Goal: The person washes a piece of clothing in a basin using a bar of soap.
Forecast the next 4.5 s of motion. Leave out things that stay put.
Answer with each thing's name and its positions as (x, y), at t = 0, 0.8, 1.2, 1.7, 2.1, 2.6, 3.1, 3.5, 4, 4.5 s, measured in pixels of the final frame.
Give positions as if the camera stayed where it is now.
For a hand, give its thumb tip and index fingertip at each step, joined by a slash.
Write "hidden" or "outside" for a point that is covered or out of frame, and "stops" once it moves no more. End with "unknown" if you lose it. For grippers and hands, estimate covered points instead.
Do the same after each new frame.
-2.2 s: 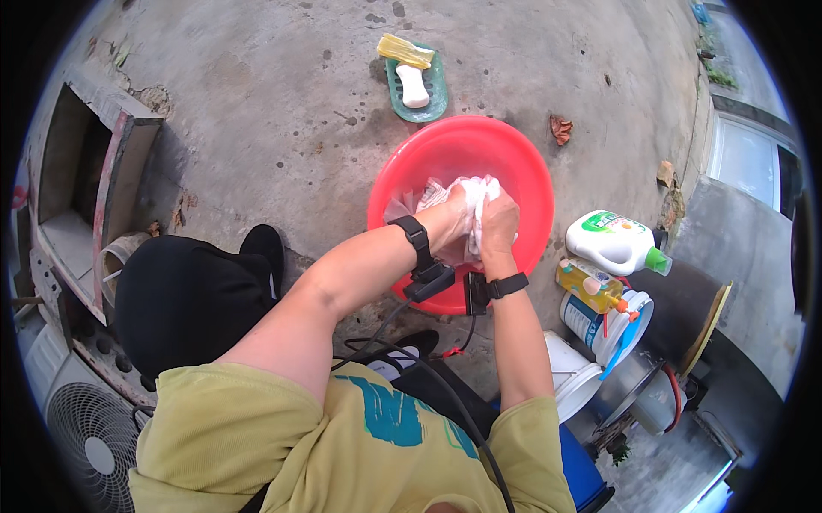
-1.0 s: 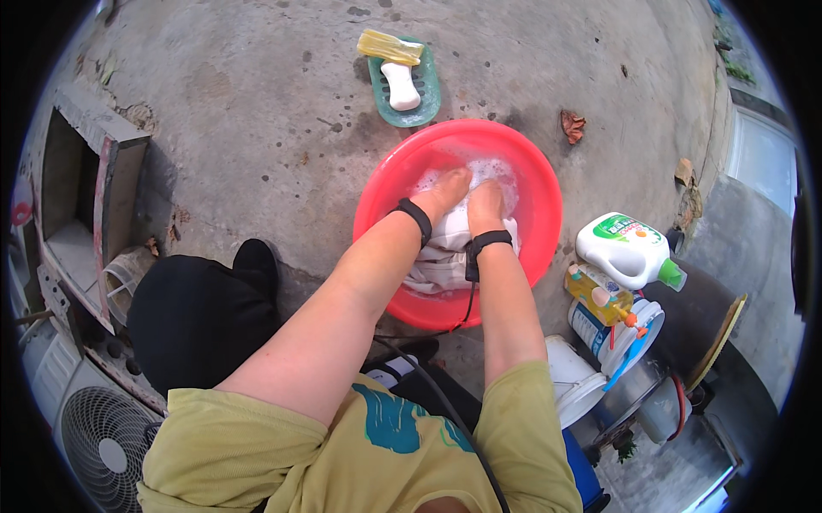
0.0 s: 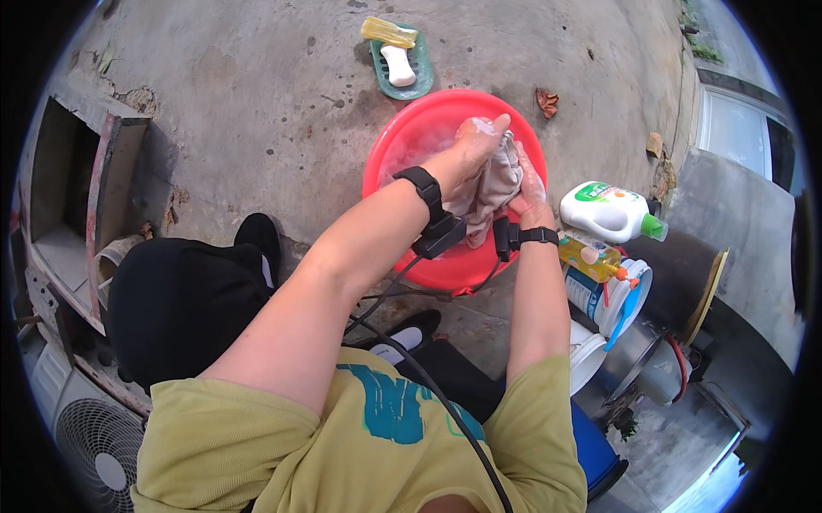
pale pinkish-white garment: (491, 186) (466, 199) (465, 199) (455, 181) (470, 159) (480, 181) (466, 183) (472, 200) (477, 185) (473, 189)
left hand: (506, 122)/(500, 136) (466, 136)/(455, 132) (469, 134)/(460, 124) (454, 112)/(460, 115) (464, 128)/(477, 141) (488, 126)/(476, 122) (466, 110)/(478, 119) (476, 129)/(484, 141) (490, 93)/(487, 110) (476, 95)/(473, 108)
right hand: (519, 145)/(495, 141) (639, 187)/(623, 155) (514, 139)/(519, 131) (485, 148)/(495, 144) (447, 152)/(463, 162) (514, 152)/(497, 152) (476, 142)/(476, 141) (488, 137)/(494, 153) (537, 151)/(533, 148) (537, 213)/(526, 210)

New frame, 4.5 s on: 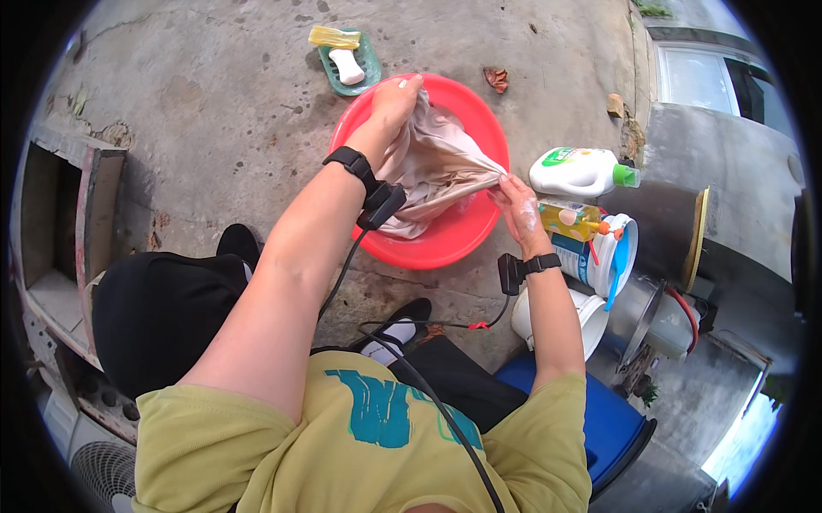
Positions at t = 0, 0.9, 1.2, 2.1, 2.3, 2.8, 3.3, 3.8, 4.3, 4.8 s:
pale pinkish-white garment: (434, 167) (459, 170) (458, 165) (457, 176) (478, 201) (486, 173) (488, 178) (493, 200) (469, 175) (488, 169)
left hand: (420, 79)/(420, 93) (426, 80)/(418, 62) (445, 60)/(441, 40) (470, 81)/(495, 57) (499, 117)/(545, 101) (468, 106)/(479, 79) (476, 107)/(473, 113) (493, 168)/(505, 125) (494, 84)/(503, 100) (450, 42)/(478, 79)
right hand: (501, 177)/(491, 178) (583, 205)/(568, 191) (588, 200)/(571, 185) (466, 227)/(461, 210) (497, 161)/(500, 135) (550, 174)/(544, 171) (581, 180)/(571, 175) (560, 178)/(551, 161) (486, 202)/(485, 186) (570, 174)/(558, 166)

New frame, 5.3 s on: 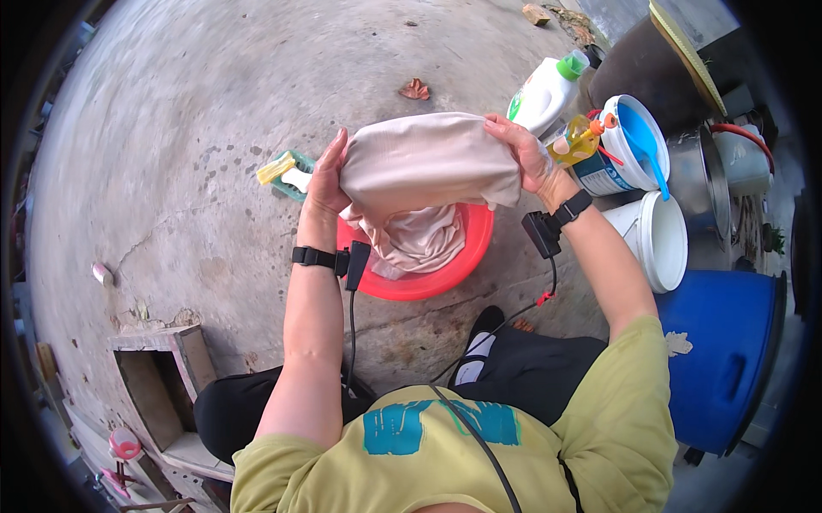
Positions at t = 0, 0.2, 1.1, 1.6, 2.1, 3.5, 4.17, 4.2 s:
pale pinkish-white garment: (421, 183) (423, 183) (419, 184) (420, 189) (411, 204) (403, 198) (378, 210) (378, 209)
yellow soap bar: (275, 168) (275, 168) (275, 168) (275, 168) (275, 168) (372, 83) (393, 165) (395, 165)
left hand: (338, 132)/(368, 137) (354, 138)/(376, 140) (366, 139)/(395, 138) (391, 168)/(399, 156) (382, 170)/(405, 163) (377, 174)/(396, 164) (396, 159)/(418, 149) (401, 159)/(423, 150)
right hand: (487, 123)/(474, 124) (484, 125)/(469, 120) (468, 132)/(462, 128) (467, 134)/(460, 132) (431, 146)/(430, 132) (370, 100)/(366, 86) (394, 159)/(390, 150) (398, 155)/(395, 146)

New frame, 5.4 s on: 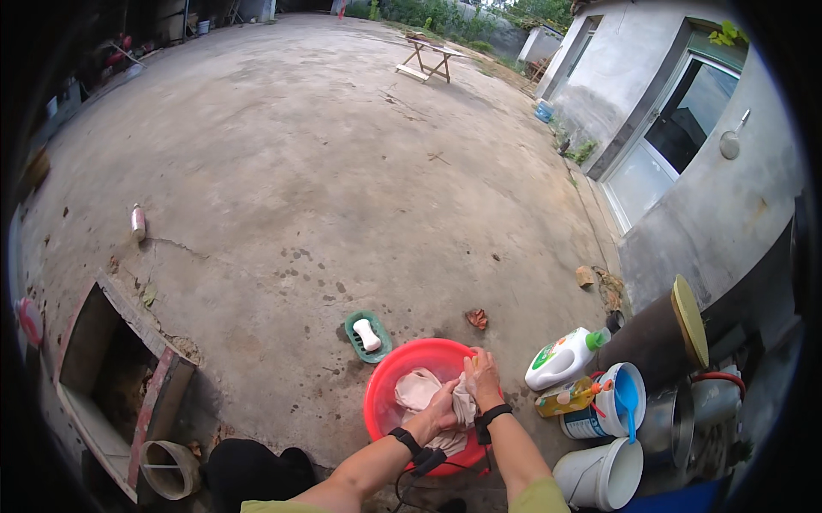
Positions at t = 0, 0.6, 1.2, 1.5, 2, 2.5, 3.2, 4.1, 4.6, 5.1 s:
pale pinkish-white garment: (434, 401) (428, 399) (426, 404) (430, 402) (444, 397) (425, 428) (456, 399) (445, 423) (464, 411) (451, 428)
yellow soap bar: hidden hidden (449, 382) (450, 375) (461, 332) (360, 342) stops
left hand: (458, 377)/(476, 379) (453, 373)/(472, 374) (448, 375)/(467, 374) (448, 374)/(469, 374) (428, 368)/(449, 366) (421, 369)/(435, 372) (458, 360)/(466, 372) (456, 390)/(470, 395) (462, 398)/(475, 402) (458, 392)/(469, 398)
right hand: (462, 361)/(469, 350) (447, 379)/(450, 361) (446, 378)/(450, 359) (448, 375)/(454, 357) (450, 337)/(461, 327) (370, 337)/(372, 324) (492, 368)/(484, 372) (459, 398)/(461, 399) (434, 402)/(438, 406) (463, 391)/(465, 389)

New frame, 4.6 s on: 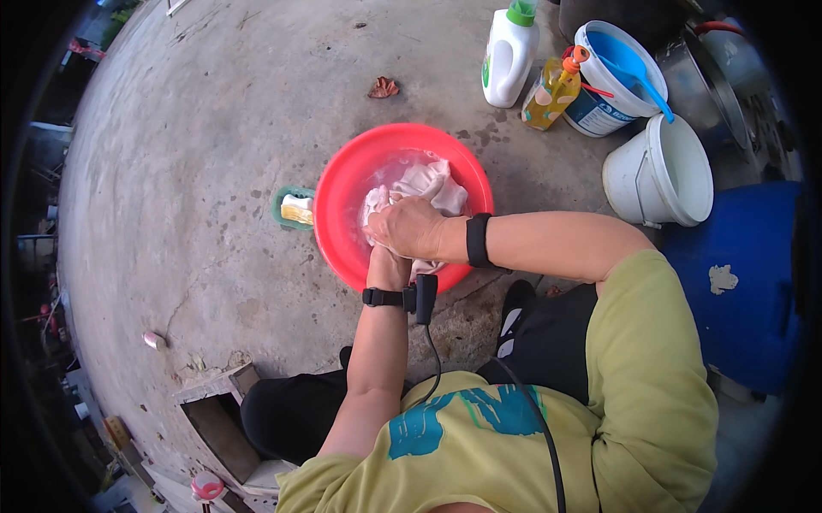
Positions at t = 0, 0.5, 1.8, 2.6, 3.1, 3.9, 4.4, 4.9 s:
pale pinkish-white garment: (421, 196) (432, 220) (425, 191) (430, 225) (426, 228) (419, 193) (422, 198) (414, 191)
left hand: (402, 187)/(423, 178) (407, 177)/(426, 173) (403, 190)/(412, 179) (402, 179)/(419, 173) (402, 190)/(416, 181) (388, 181)/(407, 175) (399, 173)/(413, 169) (372, 175)/(400, 171)
right hand: (380, 214)/(394, 212) (404, 175)/(409, 170) (383, 210)/(383, 205) (396, 186)/(391, 175) (384, 200)/(382, 193) (378, 209)/(374, 203) (392, 127)/(386, 129) (378, 216)/(394, 209)

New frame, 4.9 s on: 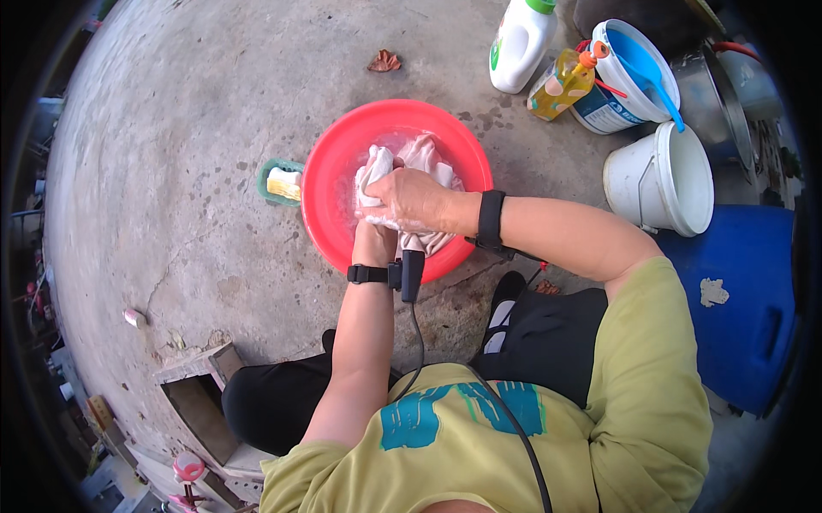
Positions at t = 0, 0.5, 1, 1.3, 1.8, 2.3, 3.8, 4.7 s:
pale pinkish-white garment: (414, 173) (422, 178) (428, 204) (420, 213) (433, 203) (414, 177) (414, 173) (428, 203)
left hand: (370, 152)/(399, 150) (409, 163)/(414, 154) (401, 155)/(417, 148) (394, 166)/(408, 160) (404, 158)/(417, 152) (394, 166)/(395, 161) (387, 160)/(405, 150) (408, 154)/(427, 147)
right hand: (375, 197)/(391, 190) (382, 187)/(374, 171) (402, 154)/(397, 144) (395, 175)/(392, 169) (408, 152)/(404, 145) (383, 189)/(378, 178) (379, 194)/(374, 187) (404, 147)/(402, 142)

